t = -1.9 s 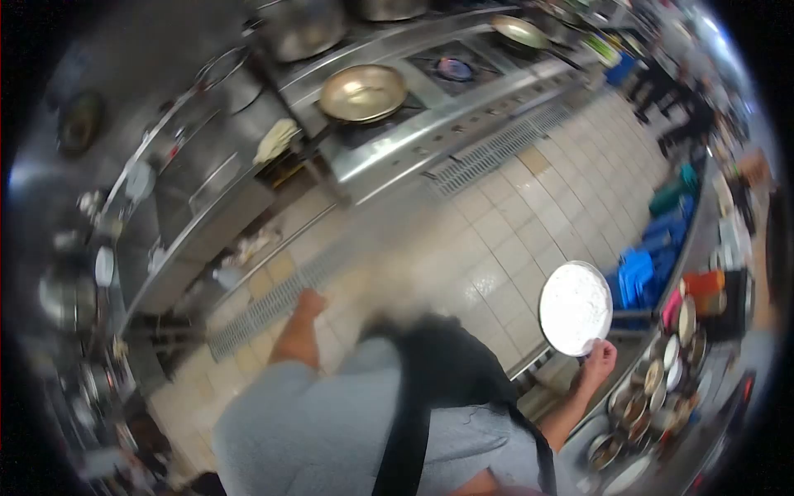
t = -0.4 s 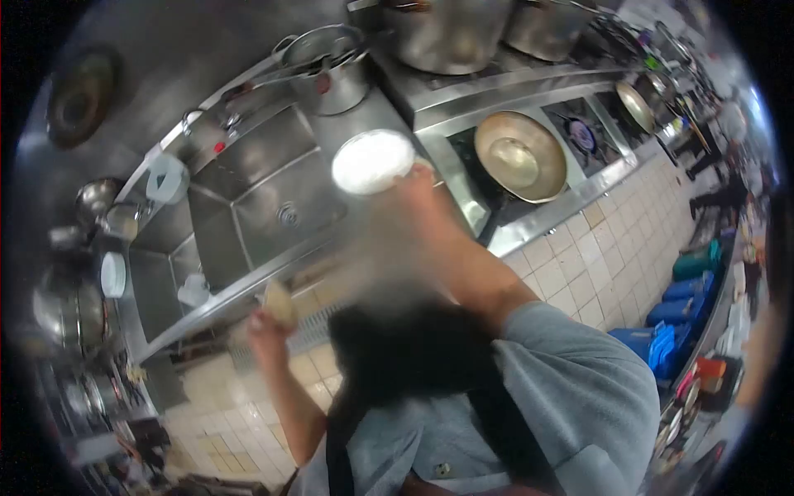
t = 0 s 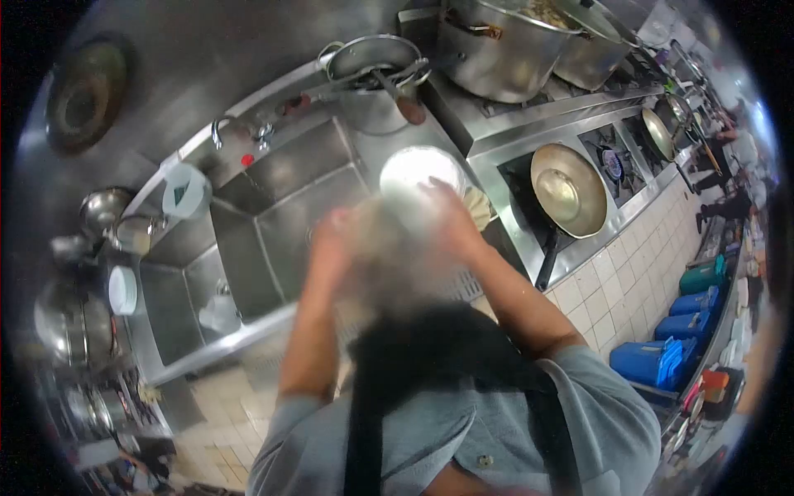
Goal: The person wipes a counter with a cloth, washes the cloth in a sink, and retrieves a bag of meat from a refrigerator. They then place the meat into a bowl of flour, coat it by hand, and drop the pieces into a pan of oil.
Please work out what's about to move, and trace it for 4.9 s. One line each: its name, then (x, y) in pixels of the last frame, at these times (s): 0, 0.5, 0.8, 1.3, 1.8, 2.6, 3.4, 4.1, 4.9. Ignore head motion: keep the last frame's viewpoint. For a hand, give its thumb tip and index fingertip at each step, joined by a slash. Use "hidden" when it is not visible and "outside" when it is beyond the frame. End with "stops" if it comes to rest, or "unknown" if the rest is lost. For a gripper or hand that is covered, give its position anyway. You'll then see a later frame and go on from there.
small clear plastic bag: (366, 226) (387, 197) (399, 181) (419, 155) (423, 164) (430, 165) (427, 147) (330, 217) (205, 422)
left hand: (350, 213)/(350, 215) (425, 152)/(412, 167) (430, 161)/(418, 174) (423, 158)/(403, 146) (408, 150)/(405, 139) (426, 155)/(433, 150) (424, 124)/(425, 123) (329, 223)/(324, 213) (202, 426)/(203, 422)
right hand: (421, 214)/(424, 184) (422, 170)/(429, 162) (424, 169)/(434, 165) (437, 161)/(438, 161) (444, 166)/(442, 163) (454, 162)/(446, 160) (442, 155)/(446, 133) (335, 206)/(330, 202) (207, 410)/(203, 407)

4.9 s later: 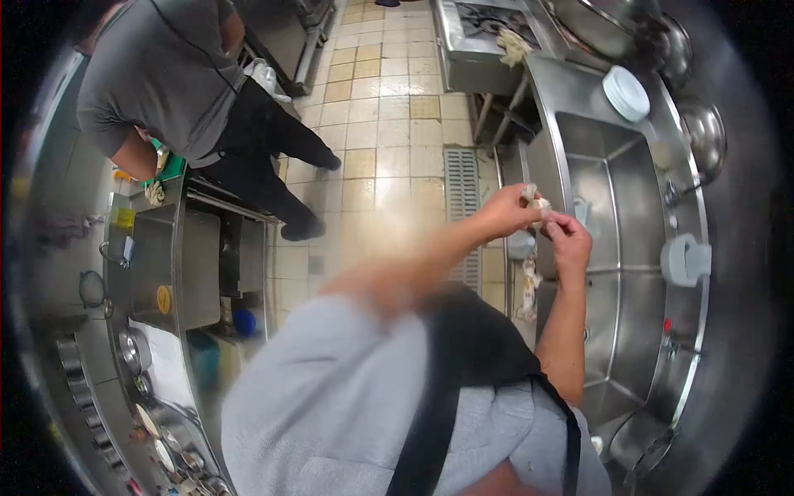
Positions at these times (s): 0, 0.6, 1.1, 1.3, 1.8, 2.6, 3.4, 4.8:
small clear plastic bag: (537, 202) (455, 92) (300, 37) (260, 51) hidden hidden hidden hidden
left hand: (546, 210)/(541, 202) (455, 86)/(455, 87) (289, 38)/(296, 35) (268, 54)/(272, 66) (377, 68)/(376, 71) (645, 169)/(646, 172) (671, 200)/(672, 197) (667, 196)/(667, 198)
right hand: (551, 219)/(552, 208) (522, 108)/(518, 104) (520, 70)/(521, 72) (512, 64)/(515, 67) (530, 88)/(534, 92) (556, 336)/(557, 335) (605, 306)/(598, 310) (657, 235)/(655, 238)

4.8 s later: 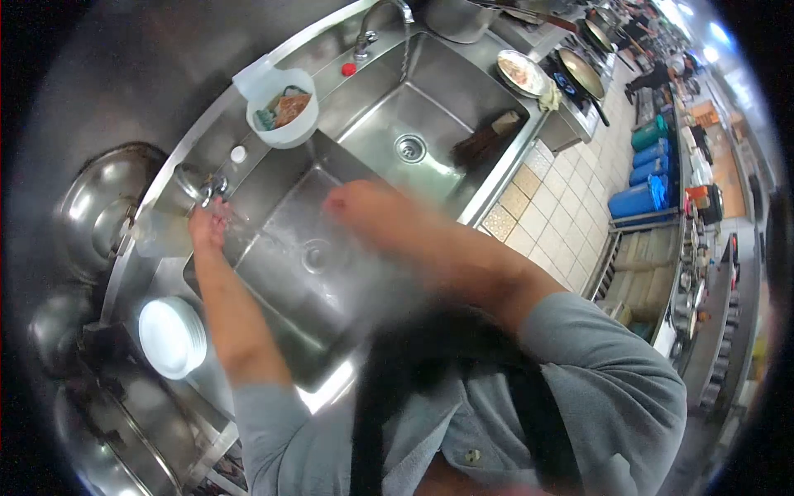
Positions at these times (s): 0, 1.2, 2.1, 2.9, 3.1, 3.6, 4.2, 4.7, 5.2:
white bowl of flour: (521, 73) (521, 73) (518, 73) (619, 77) (618, 81) (642, 103) (612, 71) (611, 49) (606, 46)
thin slice of raw meat: (516, 72) (516, 72) (515, 71) (617, 74) (616, 76) (641, 100) (611, 70) (608, 49) (603, 45)
metal faucet handle: (208, 198) (286, 179) hidden hidden hidden hidden hidden hidden hidden
left hand: (209, 195)/(209, 192) (423, 179)/(407, 164) (506, 87)/(504, 87) (614, 89)/(608, 85) (613, 91)/(607, 86) (638, 104)/(634, 102) (611, 84)/(609, 80) (613, 57)/(610, 55) (607, 52)/(605, 52)
right hand: (338, 213)/(334, 208) (558, 304)/(557, 304) (569, 317)/(567, 320) (638, 213)/(636, 214) (636, 223)/(634, 223) (639, 225)/(639, 225) (655, 177)/(655, 178) (657, 164)/(657, 165) (653, 103)/(651, 103)

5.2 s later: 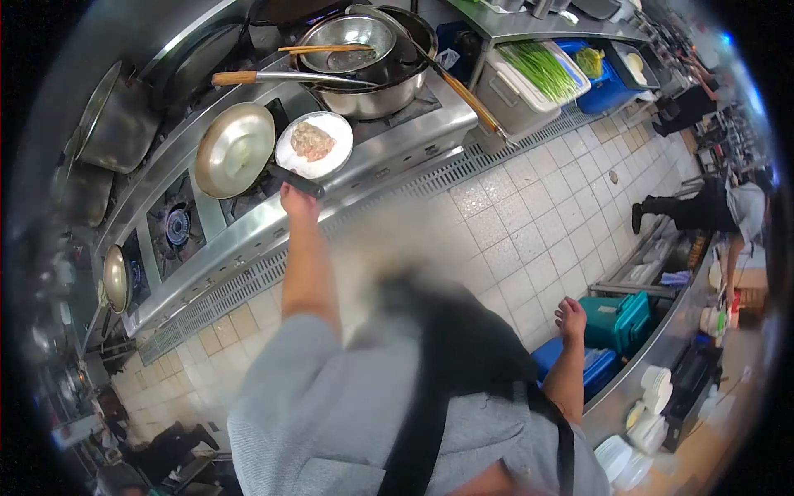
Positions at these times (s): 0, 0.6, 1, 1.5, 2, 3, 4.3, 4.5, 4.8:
white bowl of flour: (314, 145) (313, 143) (313, 143) (313, 143) (313, 143) (313, 144) (553, 152) (547, 147) (558, 134)
thin slice of raw meat: (311, 141) (311, 137) (311, 137) (311, 137) (311, 137) (310, 138) (554, 142) (549, 143) (558, 127)
mesh skimmer with long wooden handle: (440, 72) (440, 72) (429, 68) (412, 80) (409, 81) (435, 69) stops
left hand: (294, 170)/(292, 169) (313, 194)/(311, 190) (427, 165)/(425, 167) (424, 159)/(420, 160) (425, 157)/(423, 157) (317, 186)/(304, 188) (542, 175)/(536, 163) (542, 167)/(537, 156) (551, 149)/(548, 140)
right hand: (563, 298)/(564, 294) (552, 288)/(550, 289) (569, 185)/(567, 184) (581, 204)/(580, 206) (577, 187)/(576, 188) (511, 189)/(510, 189) (562, 143)/(572, 131) (566, 144)/(569, 136) (570, 123)/(572, 116)

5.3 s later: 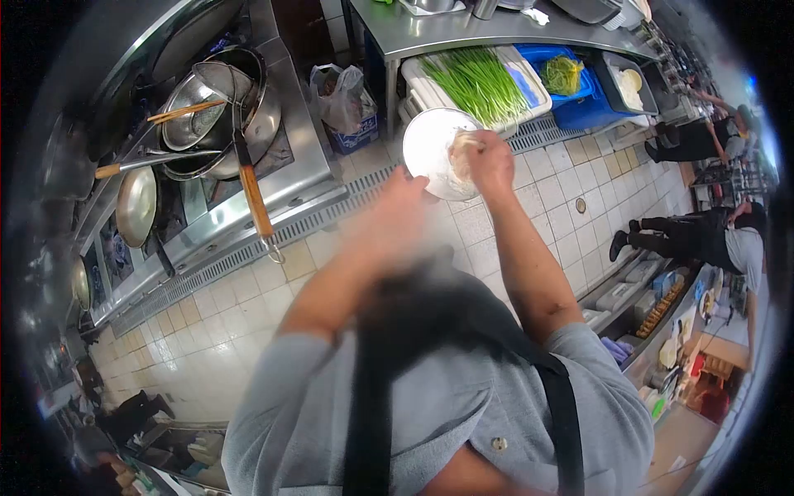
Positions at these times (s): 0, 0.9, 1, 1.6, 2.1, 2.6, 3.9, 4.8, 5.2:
thin slice of raw meat: (462, 154) (455, 163) (459, 158) (442, 166) (456, 127) (446, 136) (426, 147) stops
thin slice of raw meat: hidden hidden hidden hidden hidden (441, 164) hidden (447, 172) (444, 181)
left hand: (422, 183)/(418, 163) (431, 179)/(429, 163) (425, 178)/(421, 164) (418, 179)/(414, 165) (410, 175)/(405, 162) (415, 168)/(409, 154) (417, 166)/(413, 155) (412, 176)/(410, 165) (416, 178)/(411, 169)
right hand: (471, 141)/(476, 133) (458, 144)/(456, 128) (468, 141)/(468, 133) (452, 161)/(457, 136) (470, 125)/(478, 115) (451, 138)/(458, 116) (431, 139)/(433, 132) (448, 123)/(447, 118) (436, 143)/(441, 131)

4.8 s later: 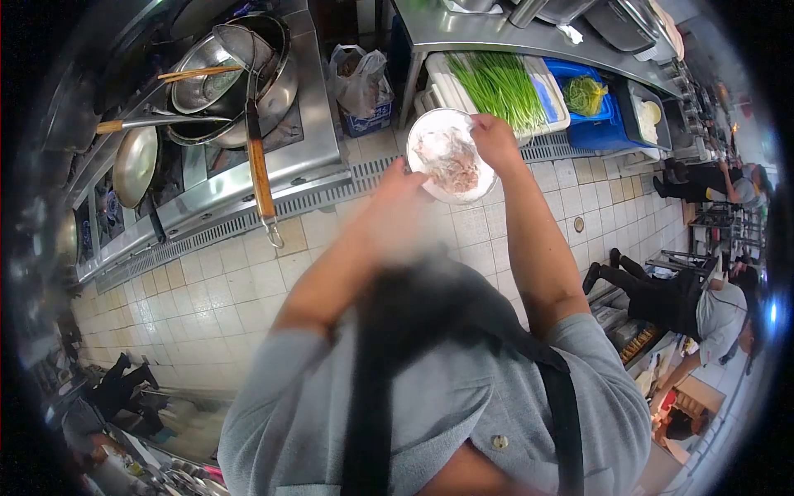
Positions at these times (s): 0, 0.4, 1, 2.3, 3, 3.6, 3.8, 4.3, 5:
white bowl of flour: (452, 155) (455, 161) (465, 159) (459, 155) (395, 106) (331, 37) (318, 31) (303, 52) (321, 20)
thin slice of raw meat: (445, 148) (444, 150) (449, 153) (453, 149) (373, 89) outside outside outside outside
thin slice of raw meat: (459, 175) (455, 184) (459, 185) (469, 178) (406, 124) (351, 39) (338, 28) (326, 34) (340, 15)
left hand: (424, 174)/(423, 162) (428, 176)/(424, 166) (436, 174)/(433, 162) (439, 191)/(436, 170) (373, 146)/(368, 128) (321, 82)/(307, 66) (304, 72)/(289, 60) (307, 86)/(288, 78) (317, 57)/(306, 44)
right hand: (469, 127)/(469, 121) (454, 144)/(460, 133) (458, 142)/(455, 126) (461, 136)/(463, 121) (387, 73)/(381, 62) outside outside outside outside

